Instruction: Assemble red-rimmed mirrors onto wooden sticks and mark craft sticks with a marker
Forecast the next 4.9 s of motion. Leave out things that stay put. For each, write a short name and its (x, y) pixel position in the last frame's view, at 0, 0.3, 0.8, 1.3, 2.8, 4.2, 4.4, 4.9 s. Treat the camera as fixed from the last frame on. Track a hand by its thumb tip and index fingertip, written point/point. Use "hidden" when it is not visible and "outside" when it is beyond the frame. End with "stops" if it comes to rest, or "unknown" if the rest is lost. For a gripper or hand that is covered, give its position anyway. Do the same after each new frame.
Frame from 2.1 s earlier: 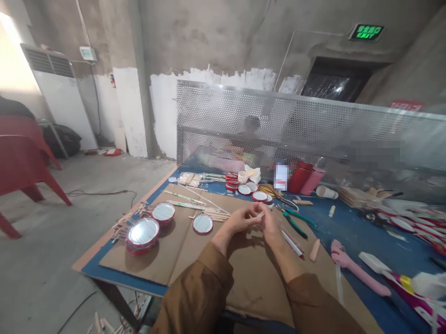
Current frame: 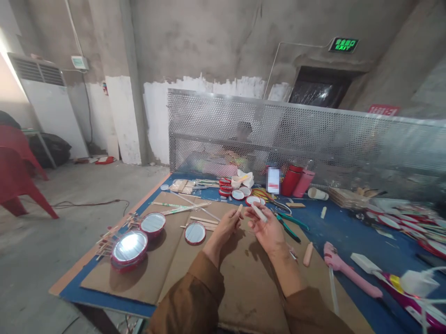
white marker pen: (259, 212) (265, 220) (255, 220) (252, 219) (250, 219) (252, 220) stops
right hand: (259, 207)/(256, 205) (251, 206)/(253, 208) (246, 209)/(247, 211) stops

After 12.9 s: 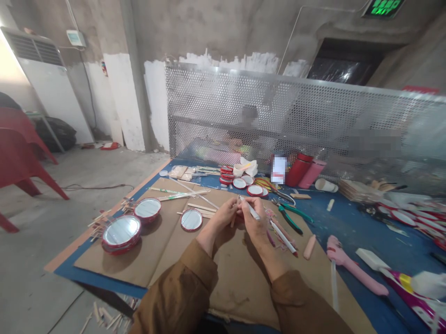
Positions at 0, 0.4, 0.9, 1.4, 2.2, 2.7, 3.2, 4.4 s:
white marker pen: (251, 209) (251, 209) (251, 209) (251, 209) (252, 208) (253, 209) (256, 208) (266, 234)
flat wooden craft stick: (238, 203) (238, 203) (237, 203) (237, 203) (238, 203) (237, 204) (239, 203) (245, 234)
left hand: (247, 204)/(243, 208) (246, 204)/(243, 207) (247, 204)/(243, 207) (247, 204)/(243, 208) (247, 203)/(242, 208) (247, 203)/(241, 208) (248, 203)/(243, 210) (253, 235)/(247, 231)
right hand: (243, 200)/(244, 201) (243, 199)/(244, 201) (243, 200)/(245, 201) (243, 199)/(245, 201) (243, 200)/(245, 202) (243, 201)/(244, 202) (248, 196)/(249, 199) (254, 217)/(251, 219)

